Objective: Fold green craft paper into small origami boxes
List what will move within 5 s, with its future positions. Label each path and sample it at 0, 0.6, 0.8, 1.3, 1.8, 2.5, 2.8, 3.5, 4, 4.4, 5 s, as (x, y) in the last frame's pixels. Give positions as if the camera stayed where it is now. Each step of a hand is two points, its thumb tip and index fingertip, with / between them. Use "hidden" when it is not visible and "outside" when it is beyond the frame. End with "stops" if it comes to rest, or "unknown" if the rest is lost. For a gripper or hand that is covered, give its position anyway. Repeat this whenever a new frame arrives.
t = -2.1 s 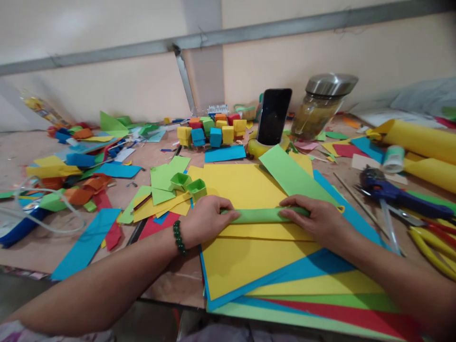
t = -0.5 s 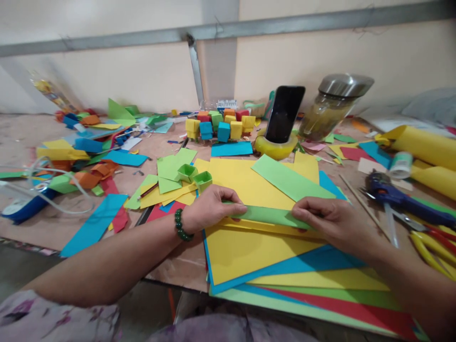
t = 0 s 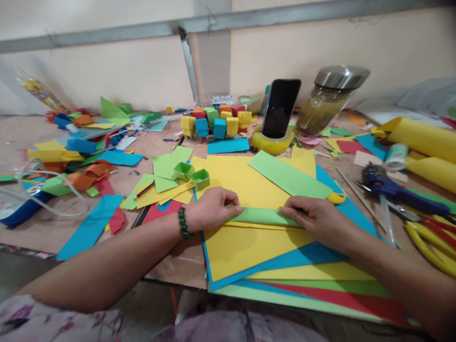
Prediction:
folded green paper strip: (261, 217) (262, 219) (265, 219) (264, 217) (261, 216) (260, 219) (264, 218) (262, 217) (261, 217) (270, 218) (252, 225)
left hand: (241, 210)/(235, 216) (240, 209)/(258, 201) (244, 221)/(256, 219) (244, 223)/(247, 215) (239, 212)/(234, 216) (235, 209)/(247, 199) (234, 215)/(255, 213) (237, 224)/(251, 225) (244, 227)/(246, 227) (242, 227)/(244, 229) (207, 223)/(210, 219)
right hand: (280, 208)/(288, 219) (279, 213)/(285, 217) (280, 213)/(287, 217) (281, 209)/(288, 216) (283, 210)/(291, 215) (277, 210)/(285, 215) (277, 210)/(283, 209) (278, 207)/(276, 197) (280, 235)/(266, 235) (313, 234)/(289, 228) unknown

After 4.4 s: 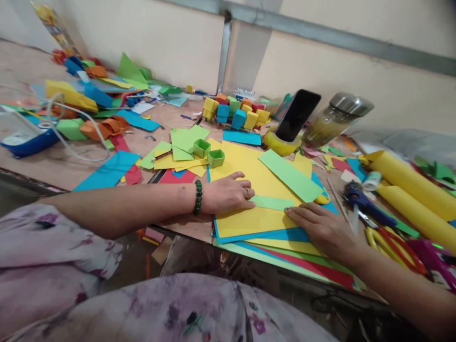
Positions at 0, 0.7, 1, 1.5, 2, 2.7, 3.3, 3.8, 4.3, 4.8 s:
folded green paper strip: (271, 203) (258, 204) (257, 199) (277, 201) (270, 183) (266, 179) (269, 171) (276, 233) (275, 230) (277, 237)
left hand: (247, 205)/(247, 208) (221, 194)/(221, 193) (243, 200)/(240, 186) (259, 173)/(245, 178) (245, 150)/(240, 156) (249, 152)/(236, 165) (253, 156)/(241, 164) (270, 193)/(258, 200) (268, 192)/(258, 198) (273, 188)/(255, 201)

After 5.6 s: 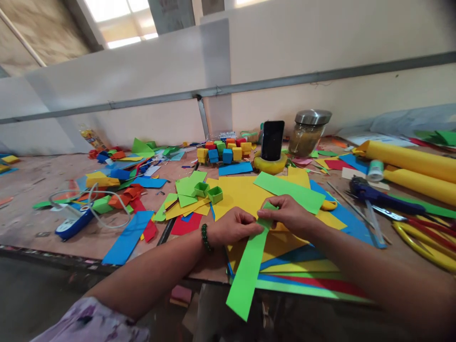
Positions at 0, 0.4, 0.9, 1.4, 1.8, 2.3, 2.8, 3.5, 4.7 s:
folded green paper strip: (252, 258) (245, 245) (237, 255) (241, 236) (251, 227) (258, 202) (256, 209) (264, 213) (261, 217)
left hand: (271, 228)/(247, 236) (268, 220)/(257, 235) (267, 234)/(249, 240) (263, 221)/(247, 232) (265, 219)/(252, 231) (242, 201)/(237, 208) (244, 209)/(239, 208) (252, 232)/(252, 213) (245, 214)/(246, 213)
right hand: (256, 214)/(264, 217) (259, 210)/(264, 214) (261, 228)/(266, 233) (285, 193)/(276, 195) (272, 202)/(267, 188) (287, 189)/(287, 181) (271, 200)/(273, 197) (278, 202)/(278, 203) (283, 218)/(272, 200)

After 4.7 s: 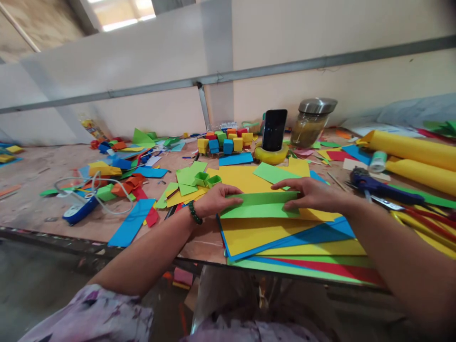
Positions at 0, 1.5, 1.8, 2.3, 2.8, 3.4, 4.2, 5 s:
left hand: (245, 202)/(246, 201) (242, 201)/(244, 197) (242, 203)/(244, 196) (250, 217)/(246, 220) (244, 214)/(242, 221) (242, 212)/(239, 219) (239, 212)/(234, 215) (237, 213)/(235, 214)
right hand: (282, 206)/(272, 189) (289, 193)/(289, 181) (268, 210)/(263, 212) (270, 214)/(262, 213) (275, 209)/(270, 213) (273, 205)/(273, 208) (277, 205)/(282, 210) (282, 205)/(282, 207)

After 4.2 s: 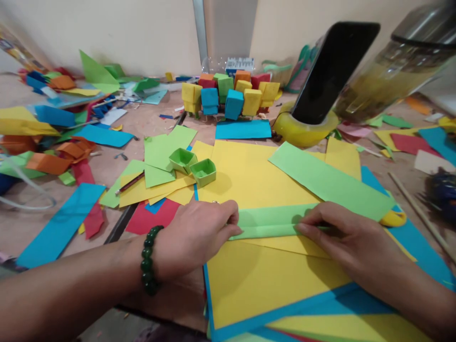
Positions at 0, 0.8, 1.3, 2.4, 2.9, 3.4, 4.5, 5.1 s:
folded green paper strip: (271, 221) (270, 223) (272, 224) (287, 227) (271, 227) (271, 224) (279, 223) (284, 231)
left hand: (236, 226)/(228, 228) (233, 227)/(229, 227) (232, 227)/(228, 226) (241, 256)/(255, 241) (247, 262)/(249, 248) (228, 267)/(227, 249) (260, 252)/(267, 237) (227, 260)/(228, 254)
right hand: (301, 223)/(306, 231) (309, 225)/(306, 226) (311, 228)/(305, 221) (318, 230)/(299, 208) (292, 245)/(295, 244) (340, 252)/(323, 239) (311, 259)/(299, 245) (342, 252)/(326, 245)

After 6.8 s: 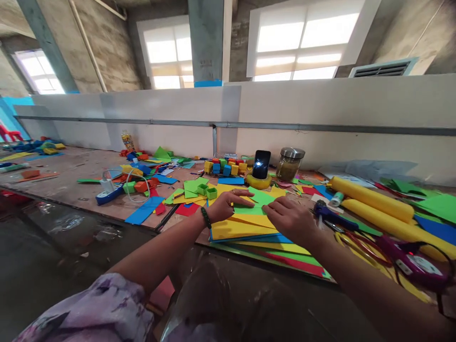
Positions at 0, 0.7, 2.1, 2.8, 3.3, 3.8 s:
folded green paper strip: (253, 208) (248, 219) stops
left hand: (241, 206)/(254, 205) (236, 219)/(235, 225) (234, 219)/(229, 223) (232, 219)/(227, 221) stops
right hand: (269, 209)/(266, 211) (264, 223)/(258, 224) (266, 218)/(268, 225) (266, 219)/(273, 226) (265, 219)/(273, 225) (265, 219)/(272, 221)

